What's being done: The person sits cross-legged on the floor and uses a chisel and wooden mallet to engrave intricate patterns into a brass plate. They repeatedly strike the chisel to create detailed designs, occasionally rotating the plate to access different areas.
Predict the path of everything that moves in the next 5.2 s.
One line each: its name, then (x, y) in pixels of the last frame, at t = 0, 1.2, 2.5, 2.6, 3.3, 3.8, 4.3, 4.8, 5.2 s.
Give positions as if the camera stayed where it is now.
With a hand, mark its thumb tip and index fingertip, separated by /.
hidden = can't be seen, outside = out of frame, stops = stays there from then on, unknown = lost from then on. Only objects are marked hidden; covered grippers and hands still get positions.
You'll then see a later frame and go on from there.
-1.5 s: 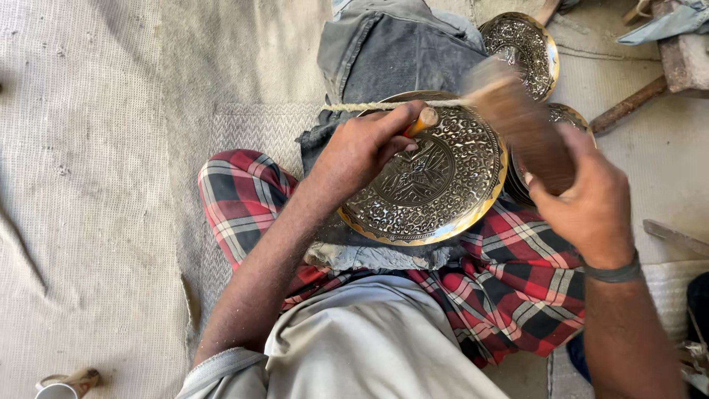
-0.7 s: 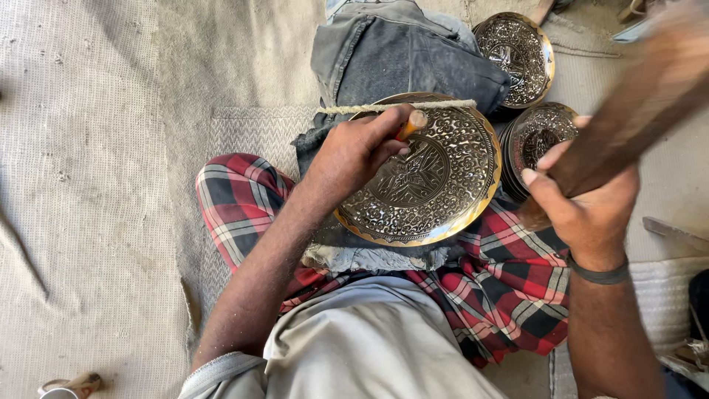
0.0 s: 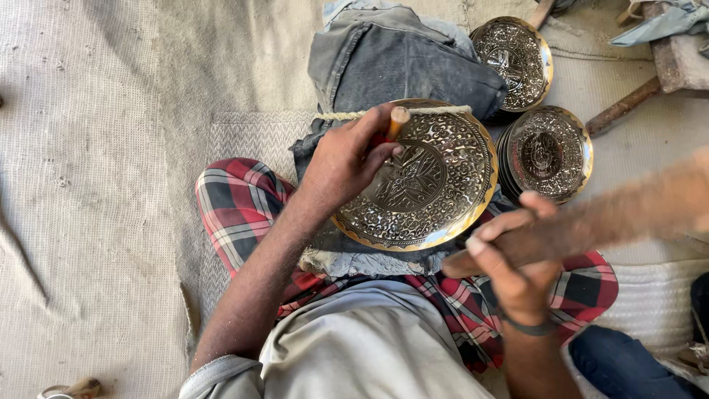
wooden mallet: (587, 219) (569, 85) (496, 144) (596, 102) (563, 124) (584, 128) (593, 134) (511, 143) (490, 203)
orange-handled chisel: (394, 130) (401, 128) (396, 134) (399, 131) (399, 135) (398, 134) (398, 135) (287, 128) (324, 120)
large engraved brass plate: (411, 176) (411, 176) (411, 176) (411, 176) (411, 176) (411, 176) (411, 176) (400, 184) (387, 181)
left hand: (401, 151)/(394, 107) (402, 151)/(404, 109) (399, 150)/(402, 116) (399, 150)/(399, 120) (394, 147)/(405, 114) (399, 151)/(404, 116) (394, 151)/(402, 120) (292, 122)/(261, 104) (355, 129)/(318, 99)
right hand: (479, 243)/(524, 196) (513, 157)/(546, 111) (529, 175)/(527, 139) (516, 169)/(549, 131) (514, 175)/(539, 147) (511, 180)/(539, 153) (506, 184)/(540, 147) (477, 188)/(500, 166) (453, 236)/(477, 204)

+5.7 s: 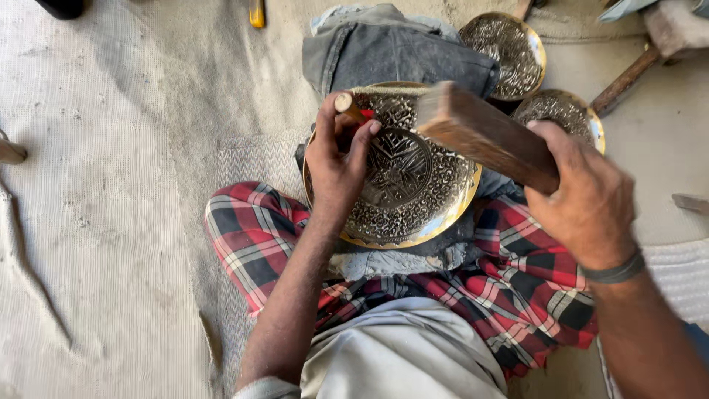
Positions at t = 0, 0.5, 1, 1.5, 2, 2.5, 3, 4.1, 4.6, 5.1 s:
wooden mallet: (495, 142) (450, 82) (503, 68) (509, 146) (496, 132) (610, 52) (497, 91) (594, 93) (488, 115) (536, 103)
orange-handled chisel: (357, 114) (373, 115) (379, 112) (412, 126) (405, 115) (380, 108) (391, 110) (399, 114) stops
left hand: (373, 128)/(342, 97) (377, 127)/(356, 95) (388, 131)/(378, 86) (408, 136)/(434, 103) (401, 129)/(412, 90) (388, 128)/(375, 84) (396, 130)/(393, 80) (403, 133)/(399, 81) (399, 137)/(399, 89) (402, 137)/(400, 89)
right hand: (535, 176)/(542, 130) (533, 113)/(506, 34) (529, 121)/(544, 50) (501, 187)/(532, 154) (521, 181)/(545, 135) (538, 101)/(573, 50) (542, 144)/(551, 88) (533, 135)/(555, 114) (533, 163)/(547, 106) (524, 158)/(549, 123)

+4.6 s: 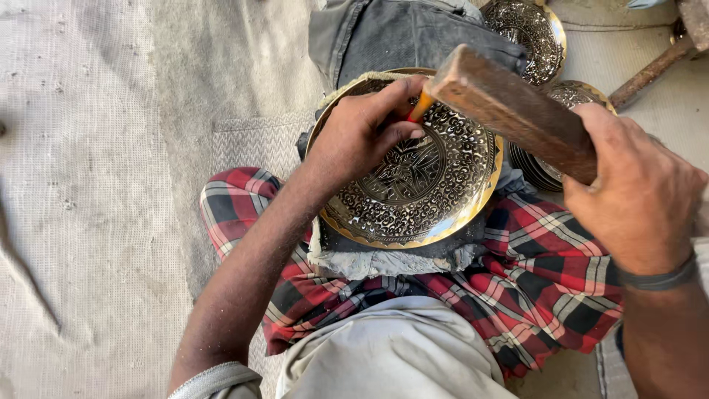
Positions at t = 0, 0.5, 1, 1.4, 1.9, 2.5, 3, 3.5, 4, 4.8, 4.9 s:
wooden mallet: (518, 114) (575, 103) (584, 154) (550, 213) (557, 187) (512, 82) (496, 71) (498, 83) (647, 66) (580, 136) (540, 124)
orange-handled chisel: (418, 111) (416, 113) (360, 117) (191, 227) (384, 110) (392, 106) (399, 103) (413, 101) (430, 98) (438, 102) (437, 102)
left hand: (416, 133)/(420, 79) (419, 134)/(421, 80) (369, 139)/(355, 103) (211, 230)/(181, 216) (400, 128)/(369, 86) (401, 120)/(371, 80) (405, 117)/(383, 85) (399, 120)/(394, 103) (424, 120)/(433, 70) (430, 121)/(458, 68) (430, 120)/(457, 68)
right hand: (564, 170)/(590, 108) (555, 163)/(589, 127) (530, 196)/(558, 172) (491, 240)/(526, 226) (508, 227)/(554, 190) (619, 106)/(579, 31) (620, 129)/(565, 42) (599, 137)/(564, 51) (568, 157)/(649, 80) (551, 187)/(611, 127) (549, 194)/(590, 134)

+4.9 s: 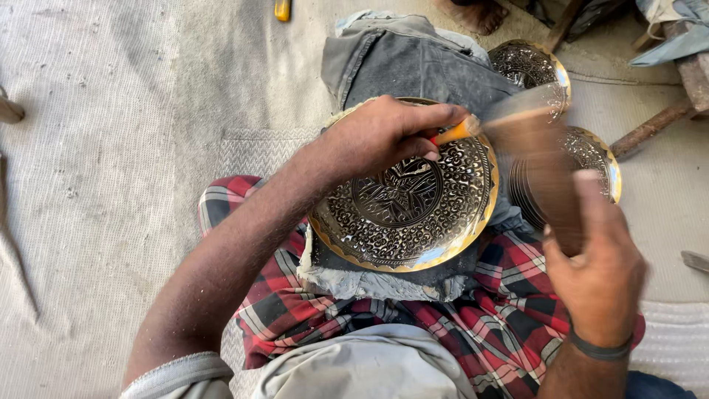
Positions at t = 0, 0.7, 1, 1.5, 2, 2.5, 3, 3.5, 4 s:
wooden mallet: (543, 166) (609, 174) (537, 163) (610, 106) (587, 132) (538, 149) (578, 211) (542, 191) (632, 183)
orange-handled chisel: (445, 136) (448, 139) (448, 136) (428, 130) (429, 133) (431, 130) (466, 146) (469, 158) (464, 149)
left hand: (438, 153)/(466, 108) (438, 156)/(470, 116) (441, 150)/(465, 104) (427, 153)/(432, 103) (431, 155)/(439, 104) (430, 154)/(439, 103) (457, 167)/(481, 118) (457, 170)/(497, 142) (456, 163)/(485, 125)
right hand: (549, 235)/(590, 181) (550, 230)/(597, 180) (551, 236)/(584, 172) (591, 184)/(648, 107) (566, 198)/(623, 118) (577, 208)/(599, 143) (513, 248)/(567, 218) (534, 242)/(598, 225) (549, 214)/(629, 176)

